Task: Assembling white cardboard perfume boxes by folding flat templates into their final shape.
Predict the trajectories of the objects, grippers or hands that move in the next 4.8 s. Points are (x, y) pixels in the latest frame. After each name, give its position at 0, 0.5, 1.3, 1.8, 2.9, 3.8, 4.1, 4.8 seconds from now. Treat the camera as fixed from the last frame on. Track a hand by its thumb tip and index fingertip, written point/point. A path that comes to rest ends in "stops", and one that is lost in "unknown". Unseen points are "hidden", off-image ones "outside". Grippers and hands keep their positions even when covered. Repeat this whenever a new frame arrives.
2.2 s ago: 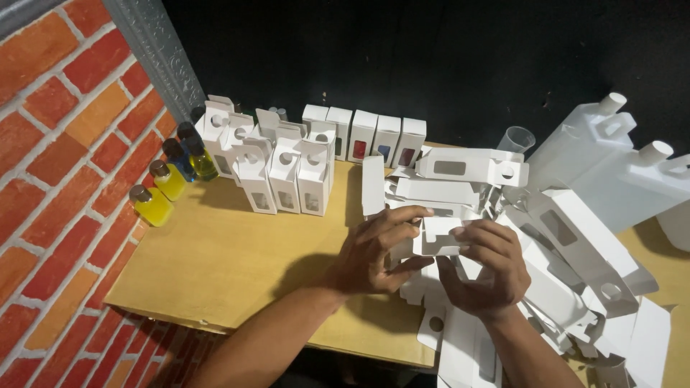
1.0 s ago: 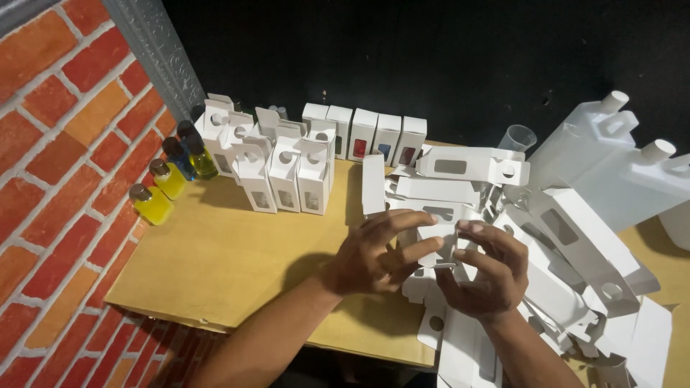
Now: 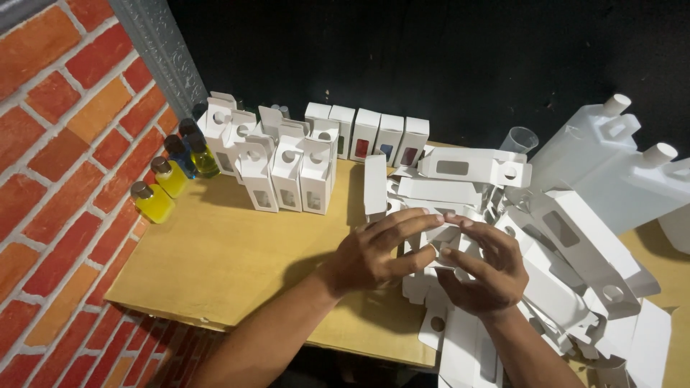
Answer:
large white cardboard window box: (442, 239) (444, 239) (441, 231) (438, 231) (460, 235) (442, 210) (451, 220) (452, 253)
left hand: (428, 249)/(434, 251) (428, 249)/(437, 252) (422, 244)/(425, 244) (422, 241)/(431, 245) (439, 257)/(442, 234) (403, 223)/(414, 230) (407, 230)/(414, 243) (416, 253)/(418, 259)
right hand: (433, 261)/(443, 255) (433, 260)/(445, 256) (433, 256)/(452, 247) (434, 259)/(445, 249) (451, 251)/(493, 220) (430, 257)/(433, 225) (420, 253)/(428, 248) (445, 237)/(452, 203)

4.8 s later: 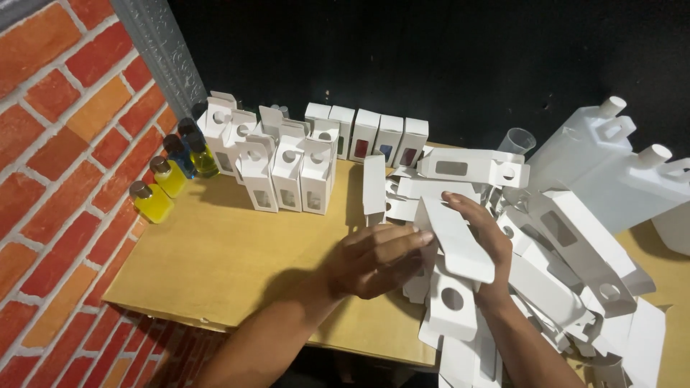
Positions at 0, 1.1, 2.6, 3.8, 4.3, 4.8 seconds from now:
large white cardboard window box: (453, 253) (479, 212) (453, 191) (483, 227) stops
small white cardboard window box: (374, 184) (371, 181) (377, 187) (337, 181) (325, 185) (329, 182)
left hand: (418, 253)/(420, 260) (361, 231)/(375, 184) (408, 243)/(407, 236) (422, 268)/(428, 258) stops
right hand: (446, 237)/(453, 204) (439, 228)/(458, 201) (379, 223)/(382, 203) (340, 211)/(344, 200) (337, 206)/(334, 197) (337, 208)/(339, 201)

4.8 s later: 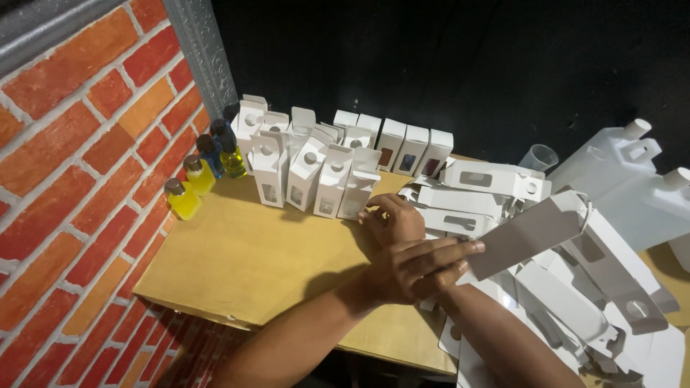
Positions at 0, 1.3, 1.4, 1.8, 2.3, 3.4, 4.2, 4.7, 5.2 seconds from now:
large white cardboard window box: (523, 237) (499, 211) (498, 209) (490, 199) (468, 215) (477, 240) (497, 227) (491, 224) (489, 218)
left hand: (458, 273)/(463, 266) (444, 247)/(447, 248) (441, 246)/(444, 248) (441, 241)/(440, 241) (458, 251)/(439, 244) (459, 251)/(444, 251) (471, 287)/(480, 256) (439, 258)/(473, 249) (440, 247)/(461, 249)
right hand: (363, 214)/(365, 207) (493, 125)/(483, 126) (513, 125)/(491, 129) (550, 199)/(483, 180) (463, 242)/(478, 202) (490, 236)/(481, 230) (497, 228)/(495, 227) (501, 234)/(490, 231) (502, 240)/(562, 187)

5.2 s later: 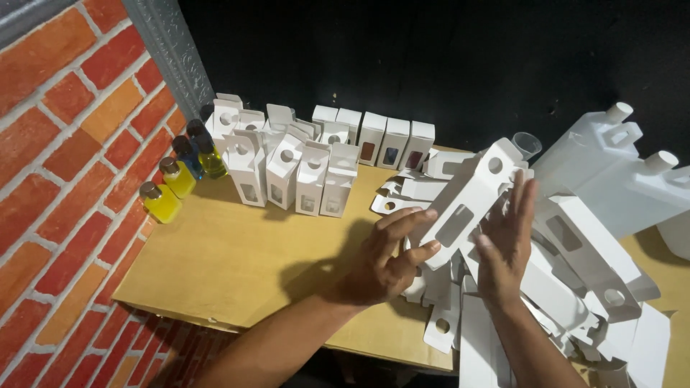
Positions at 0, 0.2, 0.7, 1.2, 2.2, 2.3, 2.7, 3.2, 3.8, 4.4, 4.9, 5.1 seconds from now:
large white cardboard window box: (464, 210) (462, 207) (470, 211) (472, 211) (457, 219) (458, 219) (460, 216) (458, 241) (456, 249) (442, 255) (444, 260) (448, 261)
left hand: (415, 242)/(436, 242) (415, 240)/(435, 243) (435, 254)/(458, 253) (435, 277)/(460, 263) (451, 256)/(430, 203) (451, 259)/(431, 206) (450, 252)/(432, 195) (426, 238)/(436, 198) (425, 233)/(441, 206) (435, 253)/(439, 253) (440, 264)/(445, 249) (437, 261)/(446, 247)
right hand: (475, 232)/(535, 176) (467, 244)/(473, 189) (471, 244)/(476, 193) (475, 244)/(481, 192) (463, 256)/(459, 219) (459, 253)/(462, 212) (453, 255)/(463, 213) (442, 247)/(463, 210) (436, 247)/(458, 207) (432, 242)/(448, 209) (436, 247)/(452, 215) (436, 246)/(452, 213)

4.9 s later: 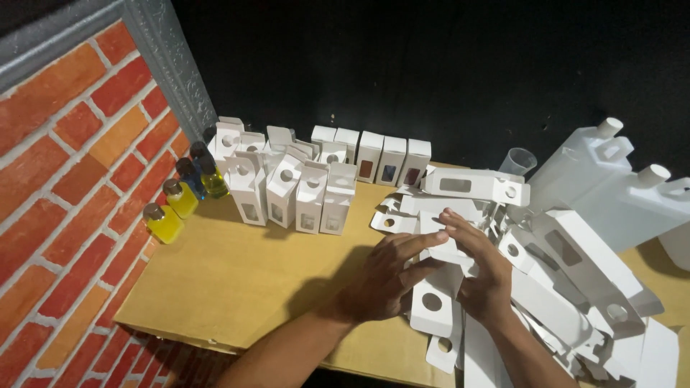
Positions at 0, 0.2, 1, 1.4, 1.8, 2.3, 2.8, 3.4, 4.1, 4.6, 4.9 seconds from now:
large white cardboard window box: (440, 275) (444, 276) (445, 279) (429, 270) (405, 243) (419, 225) (419, 227) (418, 236) (419, 236) (440, 217) (444, 222)
left hand: (436, 279)/(439, 264) (434, 276)/(440, 262) (445, 289)/(436, 257) (440, 283)/(421, 243) (422, 262)/(376, 202) (420, 261)/(389, 196) (410, 244)/(393, 192) (408, 250)/(400, 184) (417, 273)/(416, 198) (432, 265)/(412, 197) (426, 253)/(415, 202)
right hand: (431, 262)/(445, 230) (433, 261)/(446, 228) (435, 261)/(443, 231) (429, 287)/(440, 231) (428, 264)/(467, 212) (435, 254)/(470, 226) (442, 252)/(463, 241) (438, 266)/(436, 270) (428, 271)/(447, 273) (458, 257)/(476, 214) (456, 253)/(450, 222)

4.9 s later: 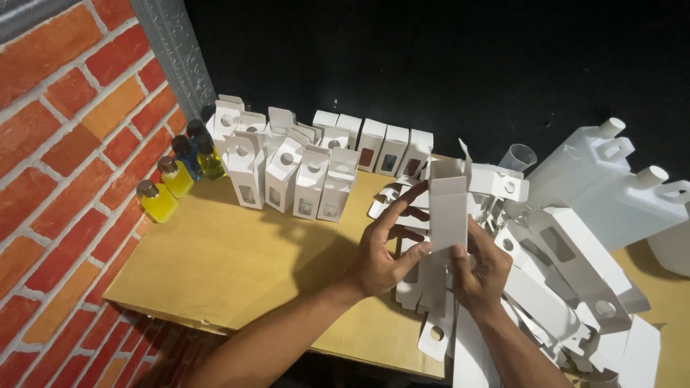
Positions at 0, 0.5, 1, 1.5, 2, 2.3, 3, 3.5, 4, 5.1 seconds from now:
large white cardboard window box: (448, 213) (444, 212) (432, 213) (438, 210) (433, 215) (433, 219) (449, 224) (446, 225) (440, 219) (479, 199)
left hand: (429, 243)/(420, 192) (431, 241)/(415, 201) (430, 236)/(408, 204) (434, 239)/(410, 200) (417, 222)/(407, 200) (421, 222)/(414, 199) (432, 254)/(429, 217) (431, 254)/(428, 213) (424, 243)/(425, 206) (408, 256)/(430, 222)
right hand: (460, 245)/(454, 213) (475, 242)/(434, 238) (437, 260)/(430, 204) (461, 253)/(434, 214) (442, 296)/(453, 200) (424, 284)/(452, 212) (461, 260)/(452, 208) (465, 253)/(452, 206) (456, 258)/(452, 201) (469, 262)/(490, 217)

